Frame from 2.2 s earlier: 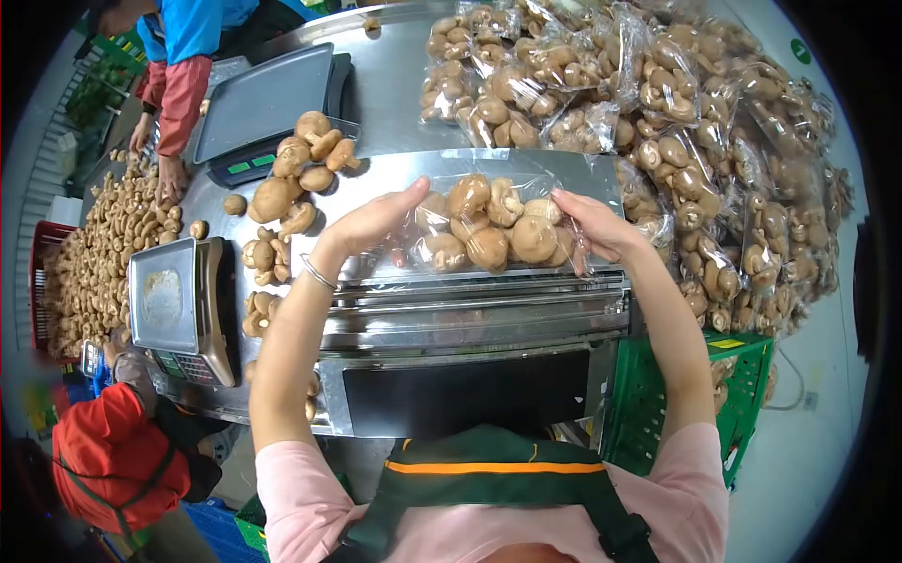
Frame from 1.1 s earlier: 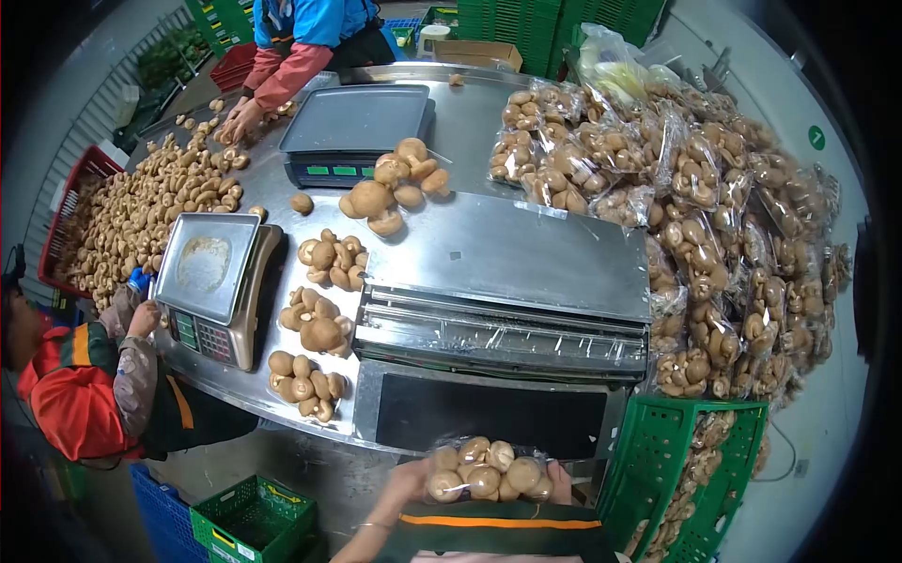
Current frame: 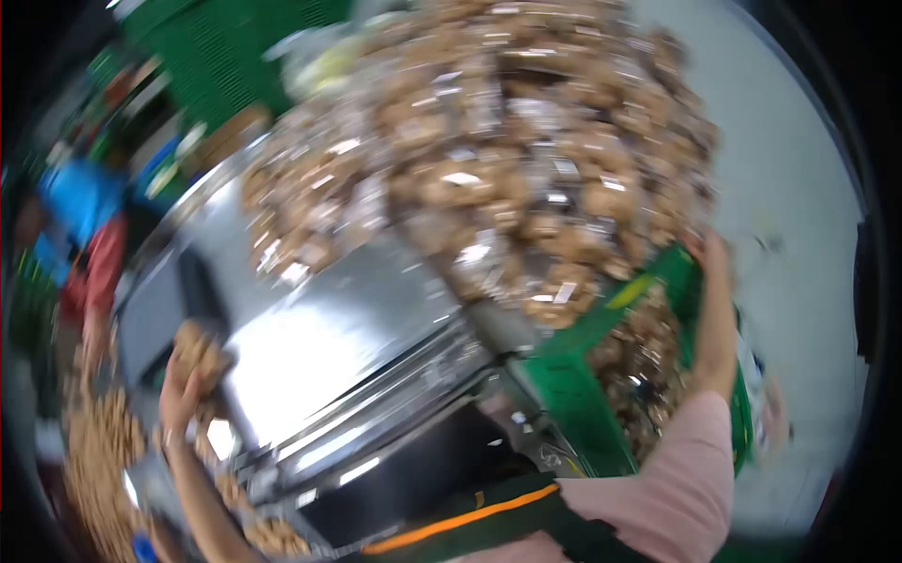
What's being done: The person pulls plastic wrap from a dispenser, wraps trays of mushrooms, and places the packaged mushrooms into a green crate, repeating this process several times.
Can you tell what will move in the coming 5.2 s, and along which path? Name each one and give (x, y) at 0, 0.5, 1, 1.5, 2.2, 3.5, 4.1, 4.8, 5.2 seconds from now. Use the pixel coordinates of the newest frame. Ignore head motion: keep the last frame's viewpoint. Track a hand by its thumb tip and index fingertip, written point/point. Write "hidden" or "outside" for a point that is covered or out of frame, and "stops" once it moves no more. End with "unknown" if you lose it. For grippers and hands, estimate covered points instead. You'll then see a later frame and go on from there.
clear tray of brown mushrooms: (200, 359) (308, 360) (282, 374) (280, 386) (280, 386) (314, 361) (320, 425) (395, 506) (428, 533)
clear plastic wrap: (388, 415) (388, 415) (388, 415) (388, 415) (395, 461) (359, 346) (382, 377) (373, 400) (373, 400)
left hand: (195, 374)/(178, 348) (313, 373)/(295, 327) (304, 409)/(248, 362) (294, 437)/(244, 399) (238, 533)/(257, 553) (249, 367)/(259, 352) (235, 450)/(265, 443) (306, 521)/(322, 524) (397, 541)/(403, 537)
right hand: (699, 222)/(695, 220) (354, 380)/(340, 356) (308, 354)/(295, 324) (346, 363)/(344, 328) (551, 377)/(568, 388) (354, 312)/(340, 308) (371, 375)/(366, 376) (484, 441)/(485, 452) (478, 497)/(473, 495)

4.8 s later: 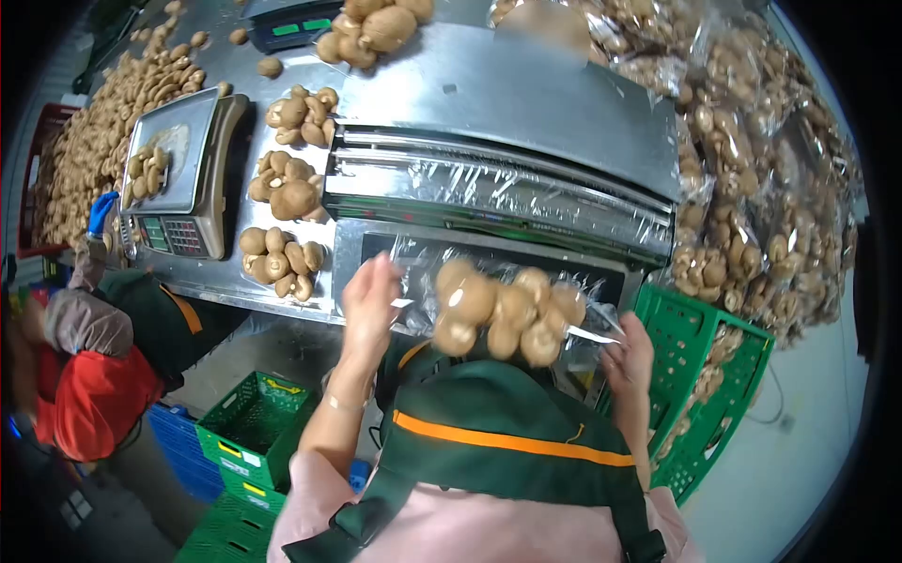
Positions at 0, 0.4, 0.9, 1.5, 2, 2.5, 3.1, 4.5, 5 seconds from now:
clear tray of brown mushrooms: (505, 312) (482, 367) (750, 324) hidden hidden hidden hidden hidden hidden
clear tray of brown mushrooms: (374, 25) (374, 25) (374, 25) (543, 82) (558, 101) (558, 101) (558, 101) (521, 313) (492, 345)
clear plastic wrap: (493, 190) (493, 190) (493, 190) (493, 190) (506, 204) (549, 225) (522, 210) (523, 226) (508, 198)
left hand: (383, 260)/(396, 276) (465, 355)/(470, 354) (444, 5)/outside (538, 113)/(563, 45) (431, 175)/(399, 173) (393, 162)/(371, 202) (376, 155)/(367, 219) (456, 265)/(462, 275) (368, 295)/(375, 312)
right hand: (624, 316)/(618, 326) (547, 364)/(538, 359) (767, 375)/(764, 362) (810, 289)/(808, 279) (636, 215)/(651, 228) (764, 322)/(762, 337) (658, 226)/(661, 223) (614, 302)/(606, 314) (611, 340)/(605, 357)

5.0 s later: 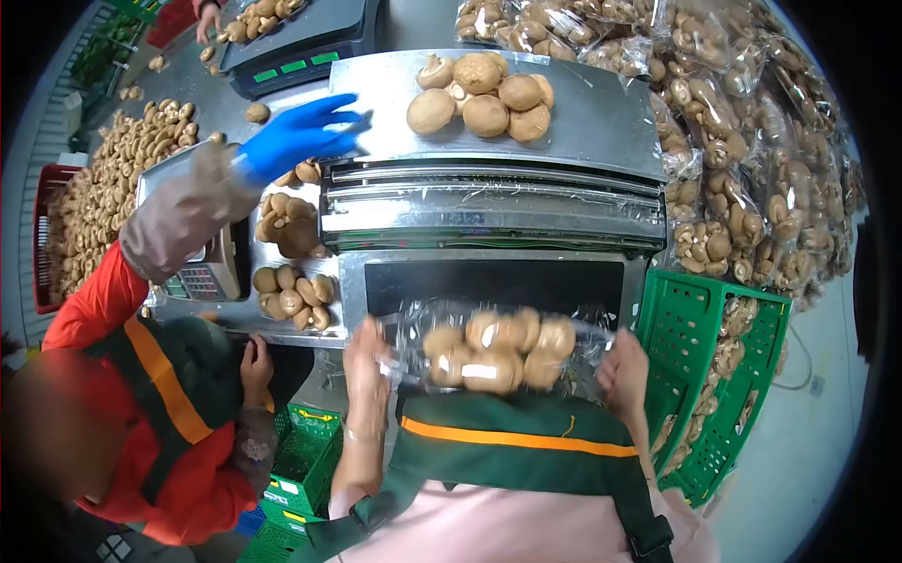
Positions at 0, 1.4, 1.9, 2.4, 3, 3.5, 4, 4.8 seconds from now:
clear tray of brown mushrooms: (481, 97) (481, 97) (481, 97) (481, 97) (536, 121) (571, 211) (504, 299) (510, 393)
clear plastic wrap: (493, 208) (516, 209) (521, 195) (530, 216) (519, 136) (537, 191) (507, 212) (507, 212)
left hand: (375, 318)/(383, 333) (404, 206)/(407, 181) (434, 184)/(430, 181) (361, 200)/(371, 201) (458, 70)/(446, 70) (462, 119)/(465, 150) (419, 265)/(423, 275) (476, 352)/(505, 350)
right hand: (615, 331)/(611, 348) (653, 204)/(650, 188) (631, 200)/(629, 195) (731, 232)/(724, 230) (594, 99)/(595, 100) (671, 176)/(661, 196) (588, 291)/(580, 299) (553, 370)/(545, 357)

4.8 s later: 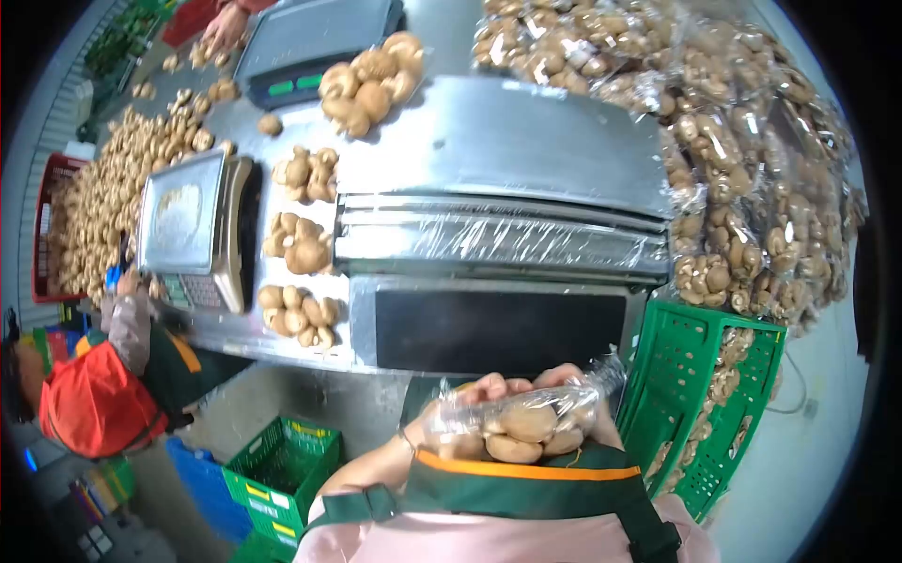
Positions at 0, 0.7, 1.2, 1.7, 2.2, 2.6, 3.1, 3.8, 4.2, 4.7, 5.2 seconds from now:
clear tray of brown mushrooms: (514, 422) (801, 138) hidden hidden hidden hidden hidden hidden hidden hidden hidden
clear tray of brown mushrooms: (371, 84) (451, 81) (558, 140) (558, 140) (554, 135) (543, 151) (556, 356) (503, 404) (568, 391) hidden hidden
clear tray of brown mushrooms: hidden hidden hidden hidden hidden hidden (129, 241) (129, 241) (129, 241) (516, 125) (551, 144)
clear plastic wrap: (500, 239) (500, 239) (500, 239) (518, 285) (532, 164) (524, 210) (538, 281) (515, 248) stops
left hand: (486, 384)/(513, 382) (454, 107)/(442, 50) (524, 187)/(510, 137) (398, 292)/(386, 316) (503, 72)/(505, 77) (502, 100)/(494, 135) (530, 290)/(500, 310) (430, 381)/(439, 390) (573, 328)/(581, 335) (510, 149)/(502, 107) (558, 138)/(522, 93)
right hand: (556, 401)/(548, 387) (803, 154)/(803, 169) (670, 210)/(678, 213) (676, 312)/(687, 331) (579, 97)/(569, 98) (595, 116)/(582, 137) (659, 309)/(633, 317) (568, 386)/(564, 390) (617, 398)/(613, 357) (823, 222)/(827, 222) (641, 162)/(641, 133)

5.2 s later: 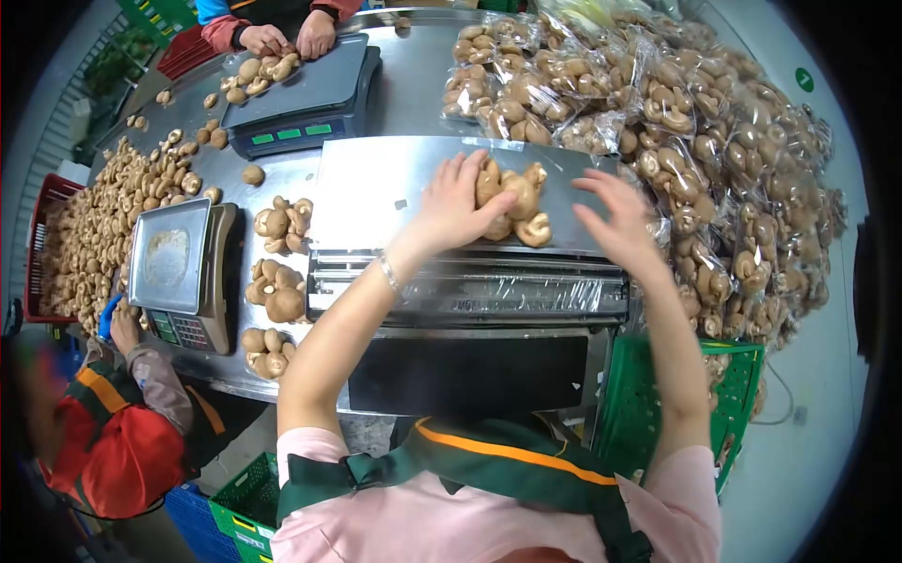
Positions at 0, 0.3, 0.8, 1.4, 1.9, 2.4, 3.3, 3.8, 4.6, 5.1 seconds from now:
clear tray of brown mushrooms: (500, 201) (489, 201) (489, 201) (489, 201) (487, 207) (491, 400) (470, 438) (759, 304) hidden hidden
clear tray of brown mushrooms: (261, 75) (261, 75) (261, 75) (261, 75) (261, 75) (261, 75) (261, 75) (261, 75) (365, 164) (471, 199)
clear plastic wrap: (486, 296) (481, 291) (484, 286) (487, 189) (478, 244) (490, 328) (475, 296) stops
left hand: (504, 198)/(473, 154) (393, 291)/(364, 266) (387, 292)/(372, 302) (411, 107)/(432, 112) (434, 149)/(439, 183) (426, 353)/(434, 372) (452, 446)/(464, 429) (464, 496)/(489, 461) (362, 202)/(311, 134) (434, 236)/(414, 152)
right hand: (588, 211)/(588, 182) (589, 283)/(607, 290) (590, 296)/(596, 309) (565, 127)/(553, 127) (546, 164)/(532, 176) (575, 349)/(557, 351) (512, 433)/(515, 427) (791, 343)/(783, 326) (333, 115)/(337, 101) (486, 187)/(492, 155)

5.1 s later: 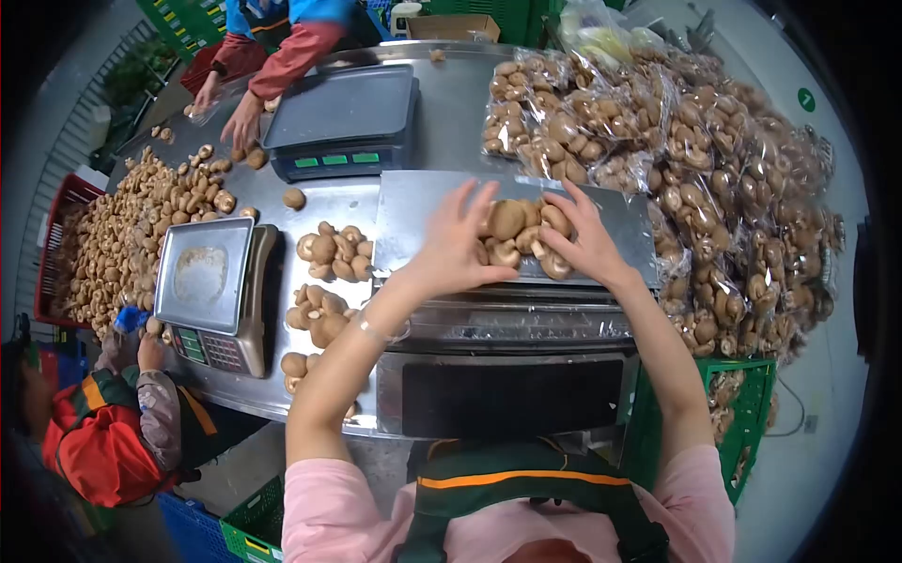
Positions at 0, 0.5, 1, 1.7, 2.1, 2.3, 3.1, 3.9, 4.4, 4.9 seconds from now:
clear tray of brown mushrooms: (519, 234) (506, 238) (518, 240) (546, 242) (551, 243) (553, 240) (549, 240) (561, 239) stops
clear plastic wrap: (510, 328) (510, 328) (510, 328) (510, 328) (510, 328) (510, 328) (510, 328) (510, 328) (532, 334) (539, 227)
left hand: (505, 270)/(493, 191) (479, 275)/(475, 232) (474, 258)/(487, 226) (502, 263)/(521, 198) (510, 272)/(533, 202) (520, 263)/(532, 195) (513, 276)/(514, 208) (485, 289)/(475, 255) (455, 342)/(441, 357) (506, 144)/(520, 143)
right hand: (550, 226)/(554, 197) (532, 248)/(532, 193) (563, 199)/(555, 176) (604, 235)/(604, 217) (615, 287)/(613, 260) (614, 268)/(614, 219) (585, 245)/(578, 216) (640, 250)/(643, 238) (651, 344)/(661, 363) (622, 175)/(607, 170)

